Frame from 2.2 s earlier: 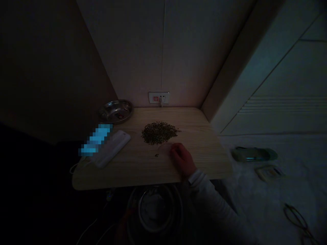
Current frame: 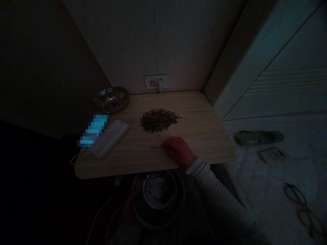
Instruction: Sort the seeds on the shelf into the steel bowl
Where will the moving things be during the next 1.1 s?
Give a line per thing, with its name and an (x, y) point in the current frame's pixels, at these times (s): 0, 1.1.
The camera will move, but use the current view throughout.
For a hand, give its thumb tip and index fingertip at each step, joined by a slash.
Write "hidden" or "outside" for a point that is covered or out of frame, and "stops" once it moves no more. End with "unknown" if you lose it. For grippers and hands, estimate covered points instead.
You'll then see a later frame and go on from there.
left hand: (135, 185)/(141, 178) (141, 190)/(139, 192)

